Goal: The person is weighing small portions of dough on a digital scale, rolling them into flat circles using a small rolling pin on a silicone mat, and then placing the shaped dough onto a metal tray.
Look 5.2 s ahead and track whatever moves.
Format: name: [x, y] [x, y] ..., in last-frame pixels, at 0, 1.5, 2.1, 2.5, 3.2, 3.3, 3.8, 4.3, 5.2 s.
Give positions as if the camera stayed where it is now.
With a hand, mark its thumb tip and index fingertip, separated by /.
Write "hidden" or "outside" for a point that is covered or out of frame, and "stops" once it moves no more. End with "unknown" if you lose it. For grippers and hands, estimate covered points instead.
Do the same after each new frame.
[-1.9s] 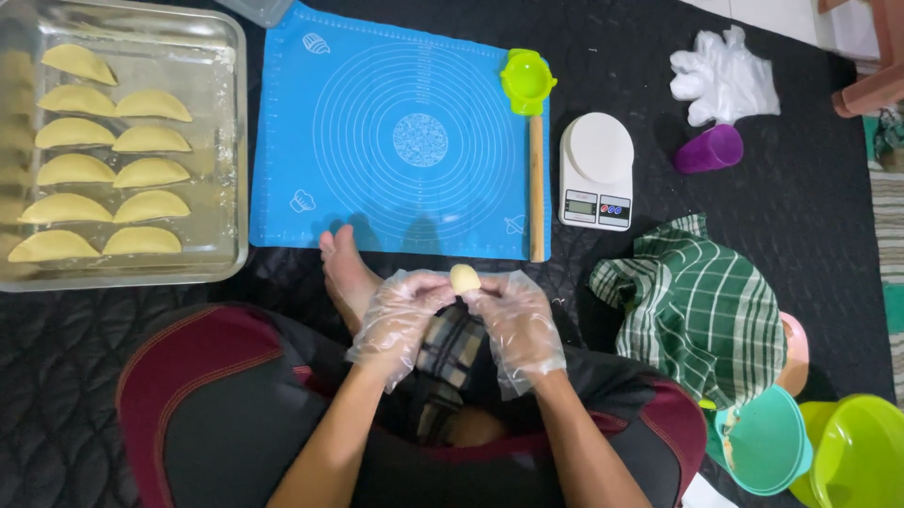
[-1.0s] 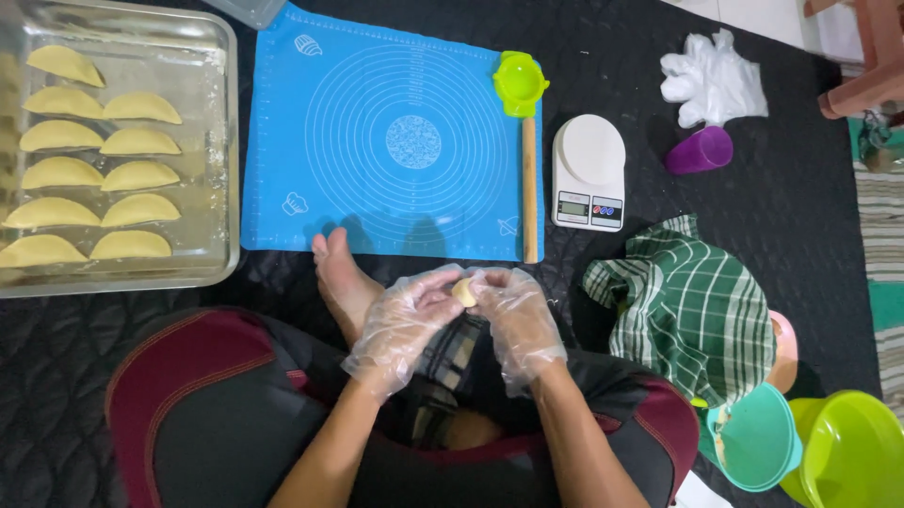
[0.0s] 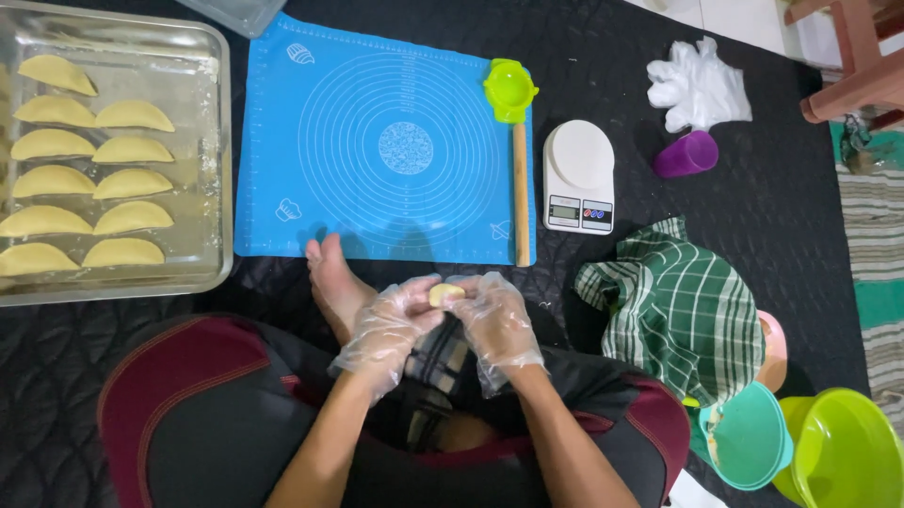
small pale dough piece: [445, 295] [389, 159] [401, 159] [411, 153] stops
wooden rolling pin: [520, 195] [520, 195] [520, 195] [520, 190] [434, 156] [425, 160] [409, 160] [419, 172] [422, 162]
left hand: [449, 310]/[443, 279] [403, 153]/[385, 141] [409, 168]/[403, 137] [364, 242]/[332, 241] [381, 203]/[374, 200] [378, 197]/[372, 194] [367, 138]/[355, 126] [392, 101]/[368, 73] [391, 78]/[368, 45]
right hand: [439, 295]/[447, 288] [514, 221]/[519, 209] [493, 238]/[498, 229] [517, 237]/[526, 227] [450, 177]/[460, 167] [442, 173]/[448, 159] [432, 120]/[441, 106] [427, 129]/[434, 87] [429, 101]/[440, 67]

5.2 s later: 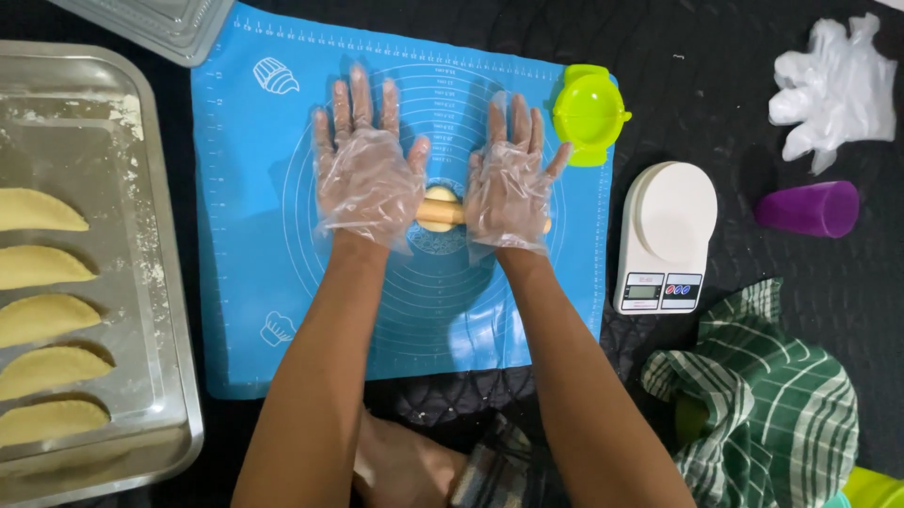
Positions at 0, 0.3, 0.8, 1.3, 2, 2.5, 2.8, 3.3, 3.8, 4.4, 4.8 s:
wooden rolling pin: [455, 213] [457, 208] [460, 196] [461, 188] [460, 181] [456, 194] [457, 203] [454, 214] [450, 229] [450, 242] [447, 249]
left hand: [424, 135]/[387, 75] [425, 124]/[385, 64] [423, 98]/[382, 39] [419, 74]/[379, 17] [418, 59]/[371, 5] [424, 97]/[378, 39] [427, 115]/[384, 54] [424, 148]/[379, 90] [411, 190]/[368, 135] [398, 218]/[375, 167] [406, 239]/[385, 190]
right hand: [477, 153]/[497, 100] [480, 141]/[498, 91] [485, 121]/[502, 73] [489, 103]/[505, 57] [499, 90]/[510, 54] [494, 114]/[521, 75] [492, 130]/[524, 87] [487, 156]/[521, 112] [484, 192]/[511, 142] [484, 228]/[510, 167] [487, 235]/[516, 183]

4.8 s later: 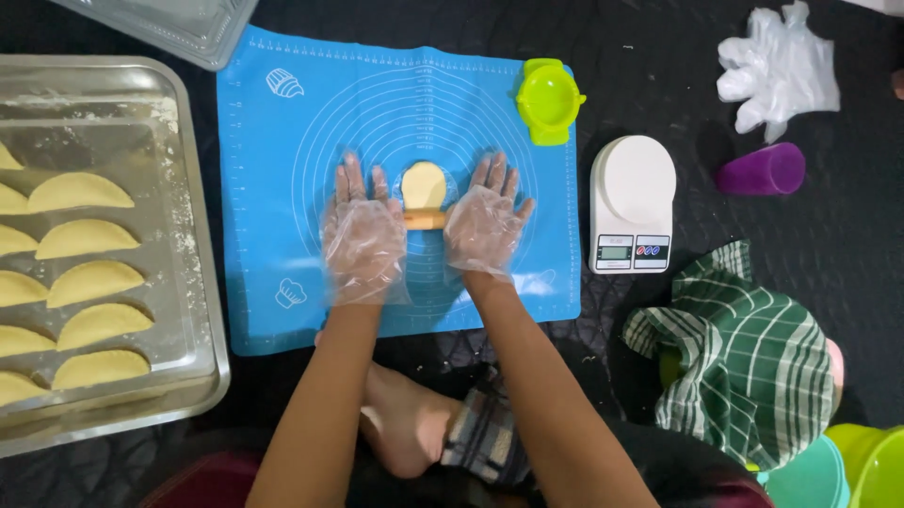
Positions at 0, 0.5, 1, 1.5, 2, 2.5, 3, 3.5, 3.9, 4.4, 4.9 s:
wooden rolling pin: [434, 220] [439, 237] [439, 251] [442, 243] [439, 229] [439, 213] [438, 199] [437, 190] [440, 184] [442, 178] [442, 177]
left hand: [394, 201]/[375, 163] [403, 235]/[380, 194] [404, 265]/[386, 218] [412, 248]/[381, 204] [407, 214]/[376, 178] [401, 178]/[374, 143] [404, 150]/[375, 107] [406, 131]/[375, 87] [407, 118]/[376, 71] [409, 109]/[378, 59] [406, 105]/[374, 58]
right hand: [467, 203]/[488, 156] [470, 230]/[485, 187] [465, 247]/[486, 211] [464, 229]/[484, 194] [463, 203]/[480, 170] [465, 178]/[479, 140] [460, 157]/[479, 112] [461, 140]/[477, 96] [461, 128]/[477, 85] [462, 127]/[476, 74] [468, 123]/[478, 73]

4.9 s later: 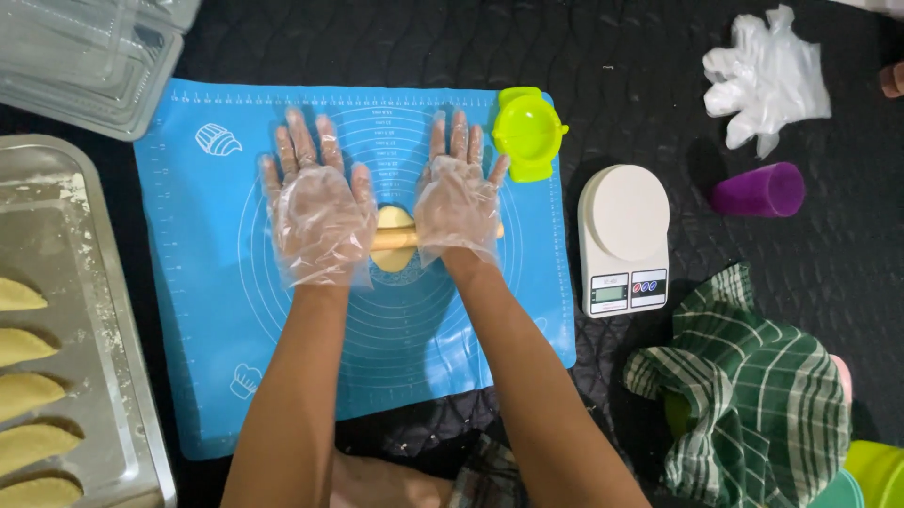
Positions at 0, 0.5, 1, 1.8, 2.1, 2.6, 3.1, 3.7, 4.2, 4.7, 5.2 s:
wooden rolling pin: [410, 237] [408, 233] [408, 224] [407, 207] [404, 210] [403, 210] [404, 195] [402, 185] [403, 182] [404, 228] [412, 281]
left hand: [359, 164]/[318, 113] [356, 157]/[313, 106] [346, 130]/[303, 80] [349, 111]/[325, 56] [352, 127]/[325, 70] [346, 126]/[300, 74] [342, 100]/[307, 48] [316, 96]/[303, 43] [333, 91]/[299, 43] [354, 182]/[312, 132] [377, 282]/[350, 238]
right hand: [436, 173]/[442, 116] [435, 165]/[442, 109] [430, 139]/[439, 87] [434, 114]/[438, 62] [431, 118]/[438, 67] [408, 143]/[415, 92] [411, 112]/[426, 69] [415, 90]/[427, 59] [418, 82]/[425, 56] [425, 175]/[464, 131] [429, 272]/[449, 230]

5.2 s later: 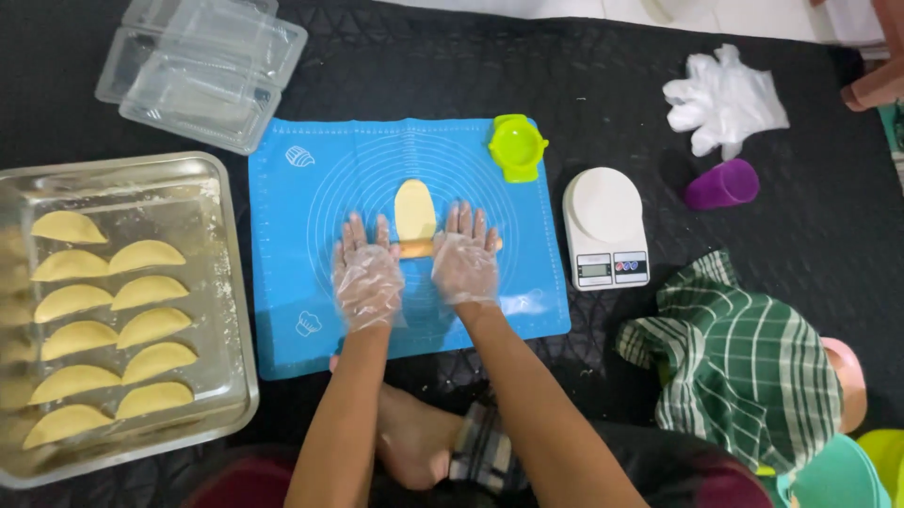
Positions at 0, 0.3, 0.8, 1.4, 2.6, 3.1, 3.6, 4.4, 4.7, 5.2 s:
small pale dough piece: [414, 213] [414, 213] [414, 213] [426, 227] [415, 249] stops
wooden rolling pin: [427, 247] [421, 275] [438, 301] [443, 300] [416, 279] [416, 262] [416, 251] [420, 242] [419, 238] [422, 229]
left hand: [400, 247]/[382, 216] [404, 287]/[389, 262] [399, 212]/[375, 193] [434, 213]/[430, 212] [388, 278]/[358, 258] [392, 219]/[379, 202] [393, 192]/[373, 157] [391, 172]/[369, 139] [388, 167]/[364, 136] [388, 155]/[366, 126]
right hand: [439, 238]/[454, 211] [440, 283]/[453, 256] [458, 317]/[466, 295] [462, 316]/[467, 295] [453, 295]/[461, 283] [438, 234]/[454, 205] [441, 209]/[462, 179] [447, 196]/[460, 166] [442, 194]/[453, 165] [442, 184]/[452, 158]

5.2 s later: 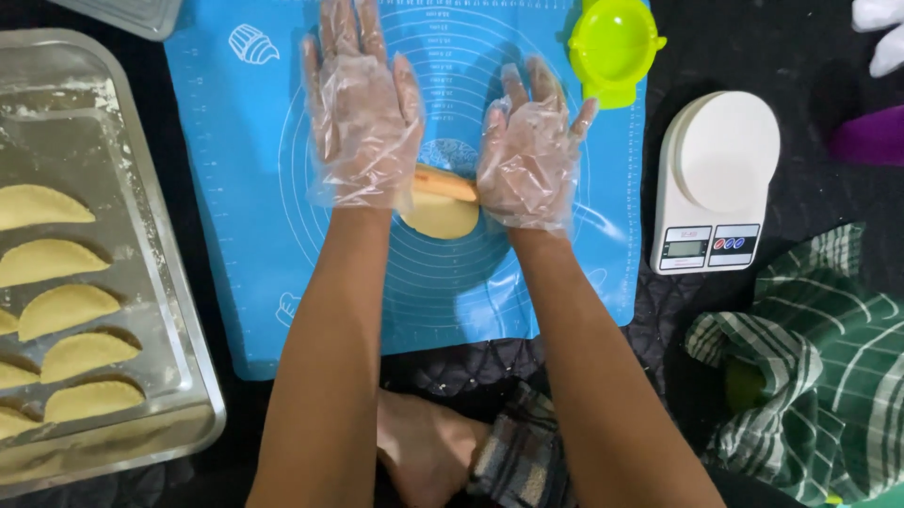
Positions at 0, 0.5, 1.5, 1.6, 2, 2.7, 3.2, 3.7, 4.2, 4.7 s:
wooden rolling pin: [449, 185] [451, 177] [437, 228] [436, 232] [431, 246] [442, 208] [444, 199] [433, 238] [423, 278] [432, 260]
left hand: [400, 51]/outside [407, 34]/outside [394, 145]/[346, 83] [394, 160]/[347, 98] [387, 191]/[342, 132] [403, 106]/[357, 41] [403, 93]/[355, 29] [391, 179]/[343, 116] [371, 265]/[331, 199] [371, 218]/[339, 157]
right hand: [489, 113]/[507, 62] [499, 91]/[506, 56] [473, 176]/[510, 121] [470, 188]/[503, 133] [471, 212]/[496, 158] [480, 139]/[521, 82] [487, 126]/[530, 70] [469, 200]/[508, 142] [462, 273]/[487, 219] [485, 244]/[509, 188]

